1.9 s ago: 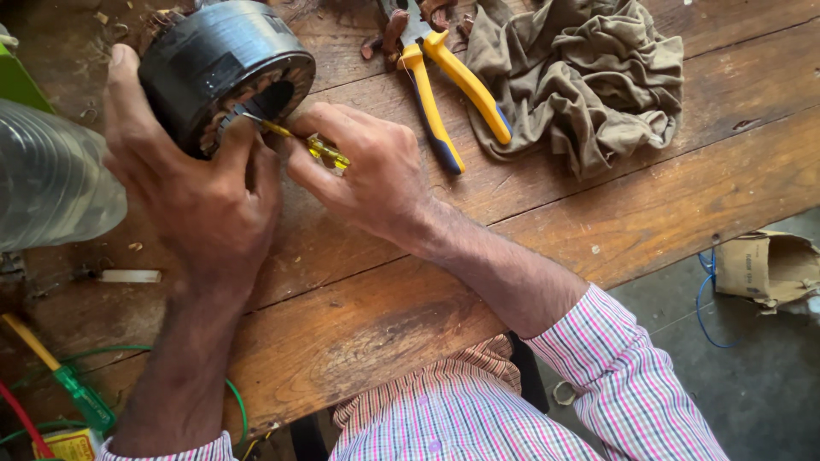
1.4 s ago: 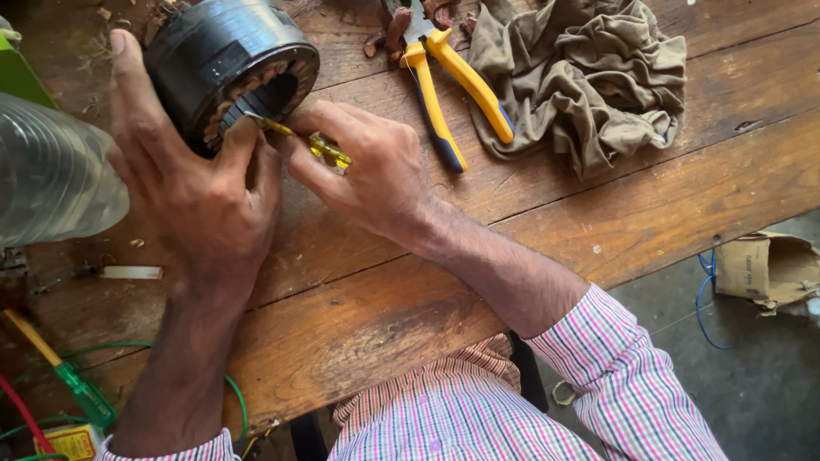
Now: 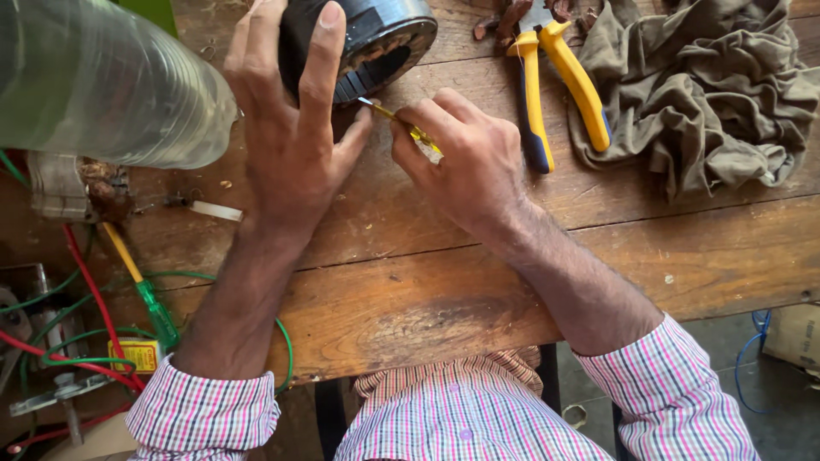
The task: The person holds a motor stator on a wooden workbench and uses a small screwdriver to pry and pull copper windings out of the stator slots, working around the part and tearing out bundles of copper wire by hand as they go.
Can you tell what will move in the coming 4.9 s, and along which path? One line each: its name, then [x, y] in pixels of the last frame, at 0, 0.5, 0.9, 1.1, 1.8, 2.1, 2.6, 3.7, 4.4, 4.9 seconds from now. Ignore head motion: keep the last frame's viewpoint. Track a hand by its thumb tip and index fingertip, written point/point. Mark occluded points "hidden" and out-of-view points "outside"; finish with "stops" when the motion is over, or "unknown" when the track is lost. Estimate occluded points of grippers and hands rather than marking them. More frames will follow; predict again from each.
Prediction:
small yellow screwdriver: [407, 128] [381, 110] [413, 119] [405, 118] [406, 112] [402, 114] [399, 122] [411, 123] [406, 125] [385, 111]
left hand: [354, 121]/[330, 33] [353, 107]/[330, 33] [352, 105]/[324, 33] [347, 97]/[309, 30] [347, 105]/[326, 72] [342, 116]/[335, 90] [348, 123]/[340, 84] [347, 121]/[343, 78] [358, 105]/[359, 76] [344, 114]/[339, 84]
right hand: [393, 129]/[404, 118] [387, 121]/[389, 96] [396, 112]/[402, 93] [388, 119]/[398, 100] [393, 113]/[401, 89] [390, 121]/[395, 92] [390, 128]/[395, 109] [395, 127]/[405, 113] [389, 126]/[396, 109] [380, 120]/[386, 98]

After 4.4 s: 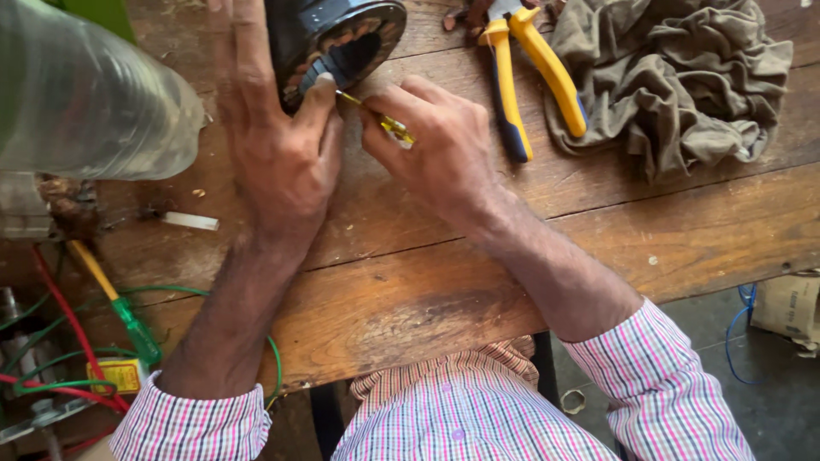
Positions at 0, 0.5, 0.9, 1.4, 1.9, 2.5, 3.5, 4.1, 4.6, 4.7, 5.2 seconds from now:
black cylindrical motor stator: [333, 38] [322, 36] [320, 31] [320, 27] [320, 27] [320, 29] [315, 23] [327, 30] stops
small yellow screwdriver: [381, 120] [358, 106] [367, 98] [380, 88] [378, 97] [384, 107] [389, 106] [380, 117] [378, 119] [377, 119] [343, 85]
left hand: [331, 102]/[329, 72] [317, 112]/[309, 81] [309, 108]/[316, 74] [308, 110]/[303, 81] [325, 108]/[307, 81] [314, 109]/[310, 88] [312, 99]/[289, 45] [321, 118]/[312, 84] [325, 119]/[322, 87] [324, 116]/[323, 87] [326, 113]/[318, 73]
right hand: [363, 121]/[369, 104] [354, 116]/[358, 93] [361, 103]/[364, 72] [369, 95]/[377, 65] [367, 103]/[373, 72] [376, 115]/[377, 78] [380, 113]/[384, 79] [370, 124]/[366, 98] [365, 121]/[363, 95] [365, 120]/[363, 97] [362, 113]/[357, 86]

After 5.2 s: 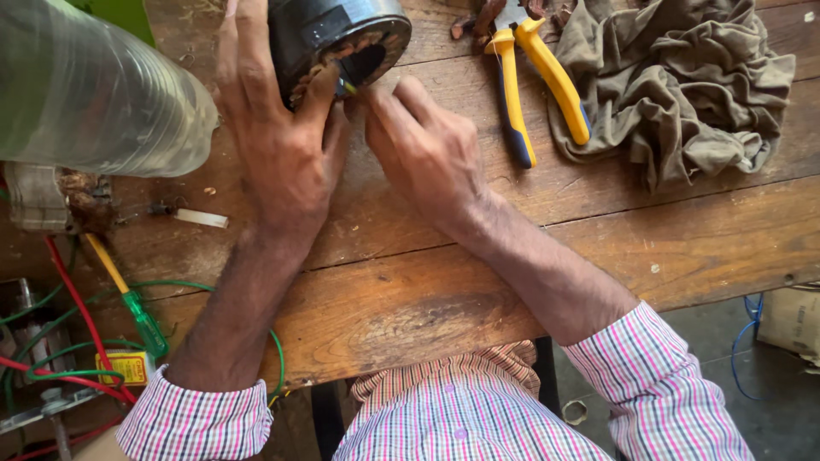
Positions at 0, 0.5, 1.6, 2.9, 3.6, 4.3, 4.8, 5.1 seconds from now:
small yellow screwdriver: [352, 90] [386, 106] [354, 94] [389, 130] hidden hidden hidden hidden
left hand: [335, 116]/[329, 78] [338, 113]/[335, 72] [331, 117]/[323, 83] [317, 106]/[261, 44] [319, 76]/[278, 14] [320, 75]/[279, 3] stops
right hand: [370, 117]/[366, 90] [373, 108]/[374, 77] [370, 122]/[364, 92] [380, 114]/[379, 73] [361, 81]/[365, 83] [331, 74]/[343, 70] [357, 74]/[365, 74] [354, 77]/[362, 79]

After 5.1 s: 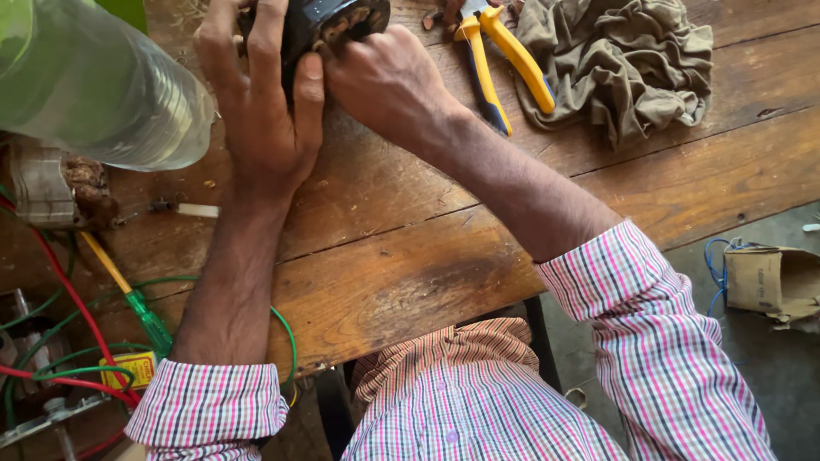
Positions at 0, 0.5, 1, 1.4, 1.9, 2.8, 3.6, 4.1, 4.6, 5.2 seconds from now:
black cylindrical motor stator: [325, 20] [327, 23] [313, 29] [321, 44] [344, 40] [353, 40] [366, 40] [360, 43] [368, 40] [361, 47]
small yellow screwdriver: hidden hidden hidden hidden [444, 39] [461, 38] [468, 35] [466, 36] [468, 33] [463, 48]
left hand: [316, 56]/outside [312, 62]/outside [309, 65]/[269, 2] [295, 77]/[301, 71] [386, 105]/[325, 56] [368, 102]/[363, 97] [355, 133]/[348, 88] [370, 100]/[350, 98] [360, 129]/[355, 120] [367, 108]/[293, 29]
right hand: [337, 71]/[345, 72] [328, 58]/[335, 63] [326, 65]/[337, 54] [379, 33]/outside [384, 83]/[390, 3] [394, 81]/outside [411, 87]/[406, 6] [406, 90]/[409, 8] [413, 85]/[404, 10] [402, 110]/[426, 59]

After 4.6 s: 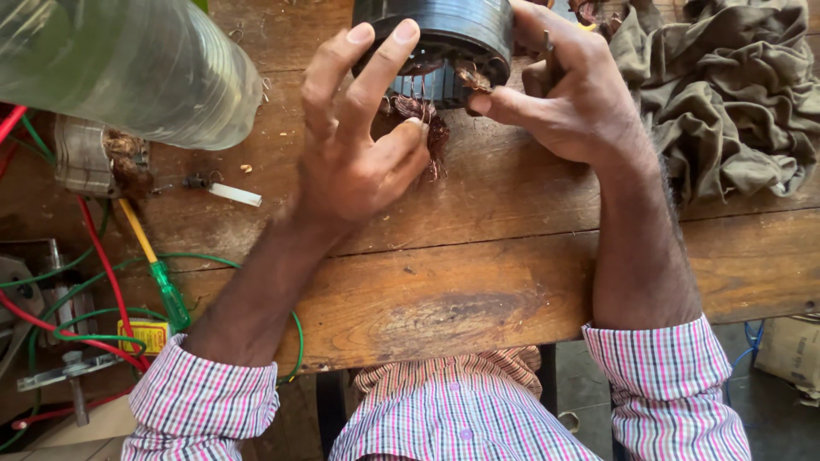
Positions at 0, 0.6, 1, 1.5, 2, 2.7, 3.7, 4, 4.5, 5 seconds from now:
black cylindrical motor stator: [436, 46] [427, 57] [391, 69] [397, 57] [379, 67] [381, 68] [396, 71] [406, 64] [410, 71] [418, 71]
small yellow screwdriver: [550, 56] [540, 73] [517, 130] [505, 107] [446, 130] [440, 123] [497, 20] [531, 116] [492, 124] [493, 116]
left hand: [408, 139]/[405, 129] [420, 128]/[356, 35] [410, 133]/[363, 2] [377, 112]/[342, 23] [355, 123]/[307, 13] [389, 108]/[317, 11] [403, 130]/[380, 61] [423, 132]/[385, 46] [423, 137]/[389, 49] [424, 139]/[409, 53]
right hand: [475, 103]/[483, 19] [457, 129]/[495, 74] [515, 72]/[457, 82] [462, 97]/[464, 98] [426, 133]/[427, 113] [428, 118]/[431, 99] [503, 32]/[490, 23] [518, 114]/[513, 106] [462, 116]/[472, 113] [476, 116]/[478, 117]

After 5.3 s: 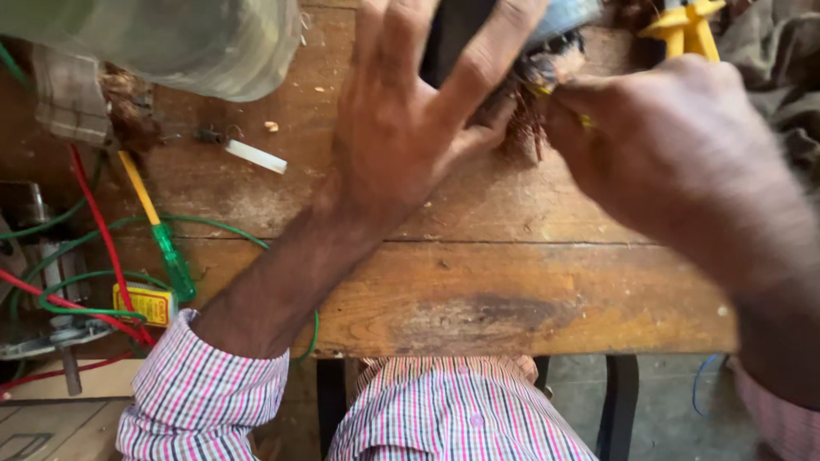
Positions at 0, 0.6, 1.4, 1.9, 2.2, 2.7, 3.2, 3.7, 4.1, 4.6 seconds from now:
black cylindrical motor stator: [507, 41] [507, 41] [499, 23] [490, 25] [490, 10] [473, 11] outside outside outside outside
small yellow screwdriver: [561, 100] [536, 85] [526, 72] [546, 93] [530, 79] [516, 66] [510, 59] [526, 69] [505, 46] [493, 49]
left hand: [487, 123]/[509, 28] [479, 109]/[509, 22] [463, 89]/outside [458, 85]/outside [458, 84]/outside [449, 48]/outside [425, 46]/outside [391, 35]/outside [412, 39]/outside [433, 42]/outside
right hand: [558, 112]/[567, 120] [567, 121]/[582, 139] [541, 96]/[545, 88] [526, 90]/[535, 91] [534, 69]/[521, 108] [518, 77]/[541, 99] [504, 72]/[532, 99] [511, 62]/[529, 91] [510, 64]/[534, 82] [506, 83]/[522, 83]

